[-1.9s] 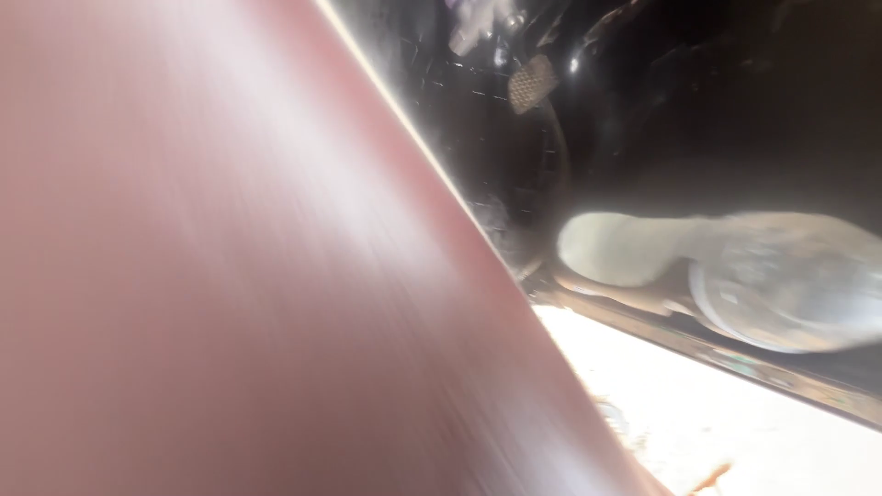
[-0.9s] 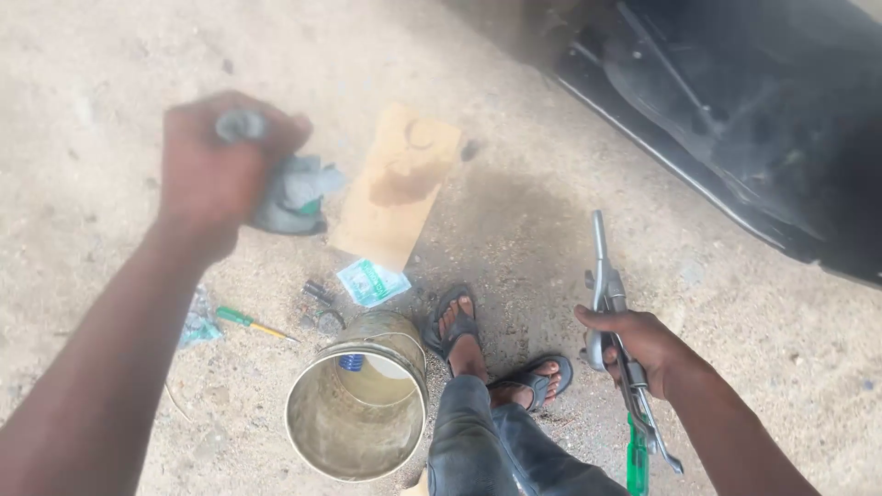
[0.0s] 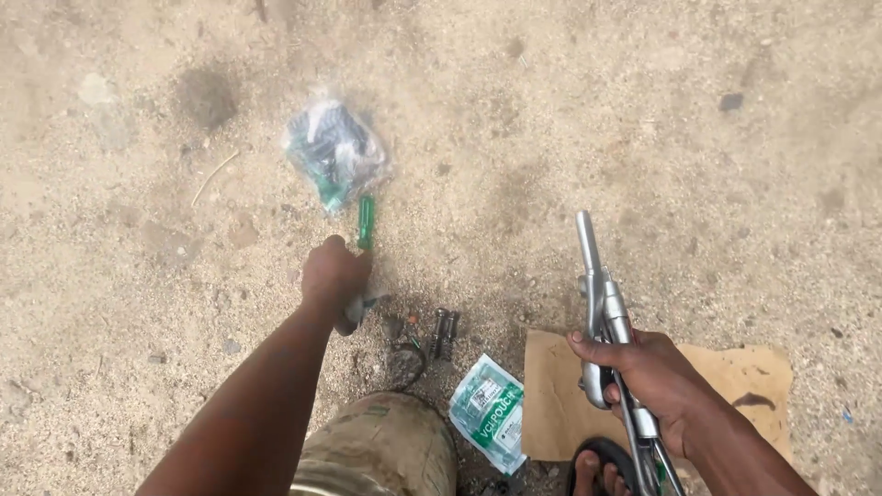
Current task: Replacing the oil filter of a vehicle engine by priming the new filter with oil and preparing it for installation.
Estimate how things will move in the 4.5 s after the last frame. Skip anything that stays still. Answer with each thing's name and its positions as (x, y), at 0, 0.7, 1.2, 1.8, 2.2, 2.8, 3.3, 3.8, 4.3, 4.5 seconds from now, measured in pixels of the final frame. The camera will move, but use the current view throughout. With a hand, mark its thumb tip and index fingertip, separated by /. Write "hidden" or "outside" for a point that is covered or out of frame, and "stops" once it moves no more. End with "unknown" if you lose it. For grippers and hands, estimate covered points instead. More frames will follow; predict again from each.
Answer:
bunch of metal wrenches and hand tools: (611, 344) (617, 326) (678, 283) (474, 318) outside outside outside outside outside outside
grey-green rag: (353, 314) (394, 275) (407, 337) (431, 458) outside outside outside outside outside (266, 484)
green-handled screwdriver with yellow shaft: (365, 241) (368, 207) (381, 233) (323, 481) outside outside outside outside outside outside
clear plastic bag of parts: (335, 149) (335, 149) (357, 250) (364, 412) outside outside outside outside outside outside
left hand: (357, 256)/(341, 258) (374, 243)/(369, 251) (393, 243)/(367, 267) (372, 430)/(371, 423) outside outside outside outside outside (270, 487)/(278, 486)
right hand: (563, 332)/(590, 361) (590, 329)/(601, 351) (679, 314)/(676, 289) (434, 337)/(464, 342) outside outside outside outside outside outside

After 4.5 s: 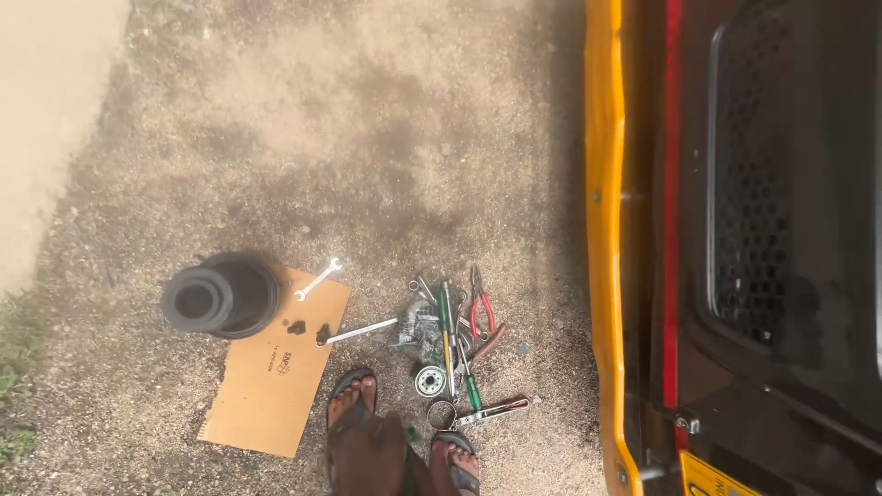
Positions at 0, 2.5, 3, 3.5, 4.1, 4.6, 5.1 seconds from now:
grey-green rag: (408, 434) hidden outside outside outside outside outside
right hand: (430, 403)/(398, 413) outside outside outside outside outside outside

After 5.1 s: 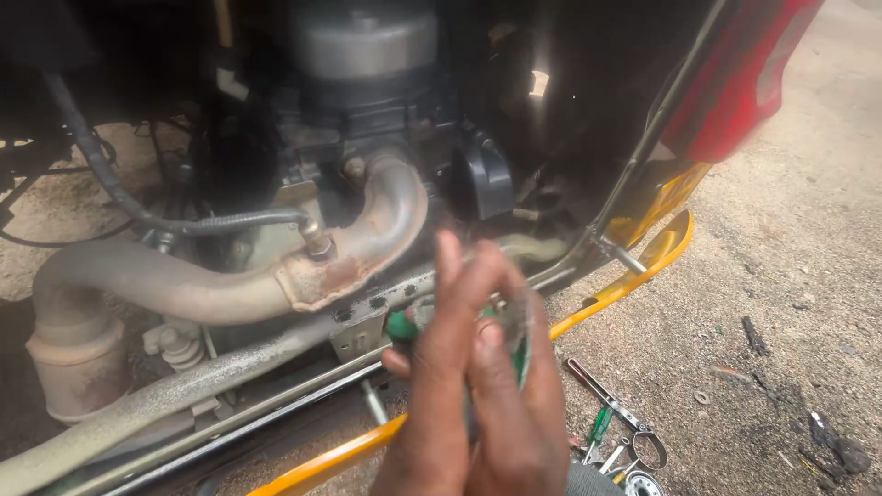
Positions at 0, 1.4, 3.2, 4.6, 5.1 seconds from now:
grey-green rag: (462, 338) (370, 399) hidden hidden hidden
green oil bottle with black cap: hidden hidden hidden (618, 336) (565, 311)
left hand: (483, 351)/(480, 253) (402, 359)/(425, 284) unknown
right hand: (475, 332)/(465, 261) (539, 358)/(431, 316) unknown

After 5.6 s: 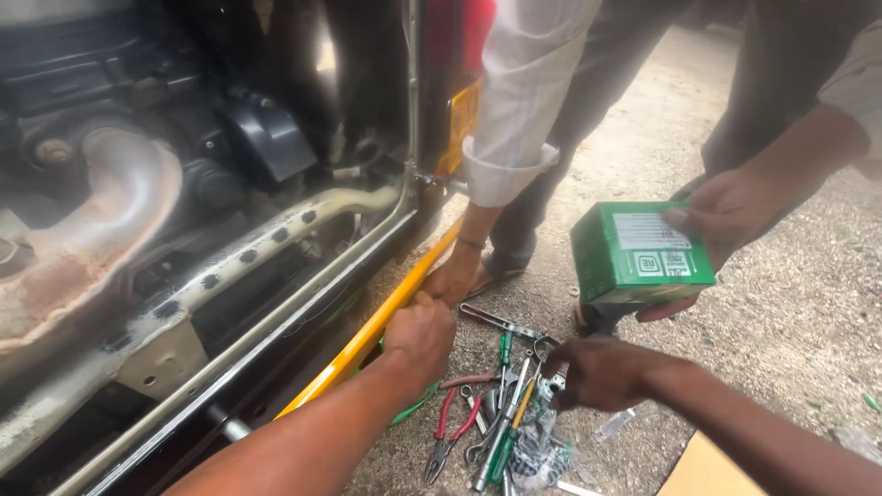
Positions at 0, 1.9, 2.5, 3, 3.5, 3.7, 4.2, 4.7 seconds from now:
green-handled screwdriver with yellow shaft: (515, 420) (515, 420) (515, 420) (486, 447) (491, 425) (514, 386) (515, 422) (495, 434)
green oil bottle with black cap: (408, 397) outside outside outside outside outside outside outside
green cardboard filter box: (642, 252) hidden (600, 491) stops
left hand: (435, 348)/(433, 312) outside outside outside outside/(405, 484) (427, 494)/(410, 464) outside/(418, 487) (468, 477)/outside

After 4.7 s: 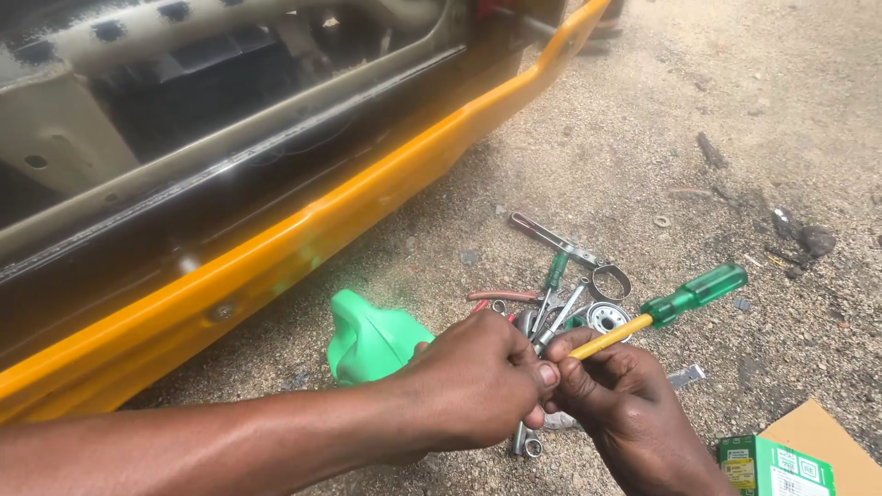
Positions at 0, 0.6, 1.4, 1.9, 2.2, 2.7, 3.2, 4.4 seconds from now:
green-handled screwdriver with yellow shaft: (641, 322) (624, 353) (610, 345) (600, 362) (589, 358) (638, 363) (655, 368) (641, 371)
green oil bottle with black cap: (382, 351) (382, 351) (382, 351) (382, 351) (382, 351) (426, 369) (436, 363) (442, 370)
left hand: (556, 376)/(535, 414) (491, 364)/(499, 374) unknown
right hand: (570, 355)/(549, 350) (709, 347)/(686, 336) (693, 337)/(671, 345) (670, 340)/(651, 351) (659, 335)/(640, 347) (724, 352)/(699, 353) (736, 373)/(720, 372) (705, 376)/(686, 387)

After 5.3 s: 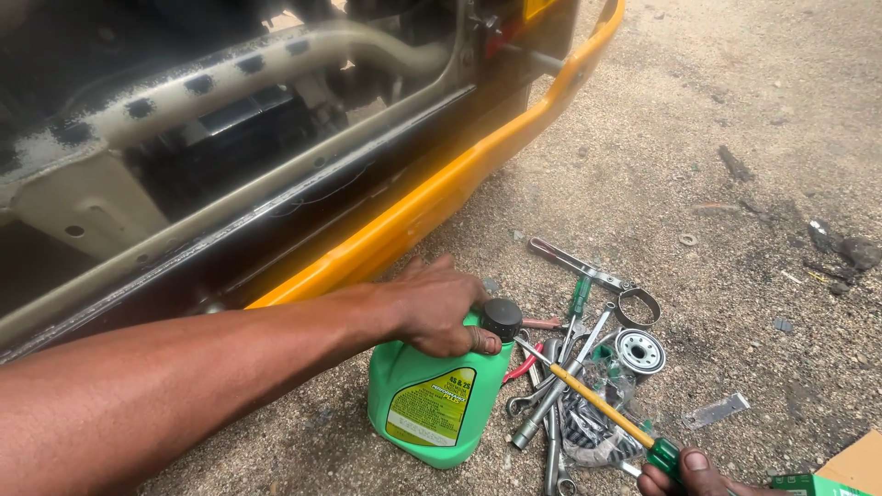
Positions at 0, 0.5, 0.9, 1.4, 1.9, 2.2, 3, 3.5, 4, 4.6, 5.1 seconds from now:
green-handled screwdriver with yellow shaft: (627, 424) (610, 432) (656, 353) (646, 337) (647, 389) (587, 422) (619, 385) (626, 397) (621, 415) (619, 415) (616, 396)
green oil bottle with black cap: (437, 386) (431, 378) (434, 385) (415, 397) (418, 400) (414, 401) (419, 392) (424, 391) (422, 391) (420, 390) (425, 401)
left hand: (498, 358)/(486, 329) (492, 347)/(482, 320) (494, 360)/(483, 329) (487, 344)/(490, 312) (494, 341)/(501, 296) (490, 341)/(496, 289) (487, 323)/(498, 297) (496, 332)/(504, 300) (495, 327)/(502, 300) (494, 326)/(502, 302) (501, 333)/(508, 312)
right hand: (692, 448)/(666, 456) (678, 437)/(658, 443) (698, 332)/(708, 355) (695, 301)/(700, 331) (660, 391)/(686, 396) (606, 437)/(614, 413) (639, 405)/(644, 390) (640, 420)/(650, 406) (630, 436)/(631, 410) (626, 443)/(630, 409) (626, 422)/(628, 393)

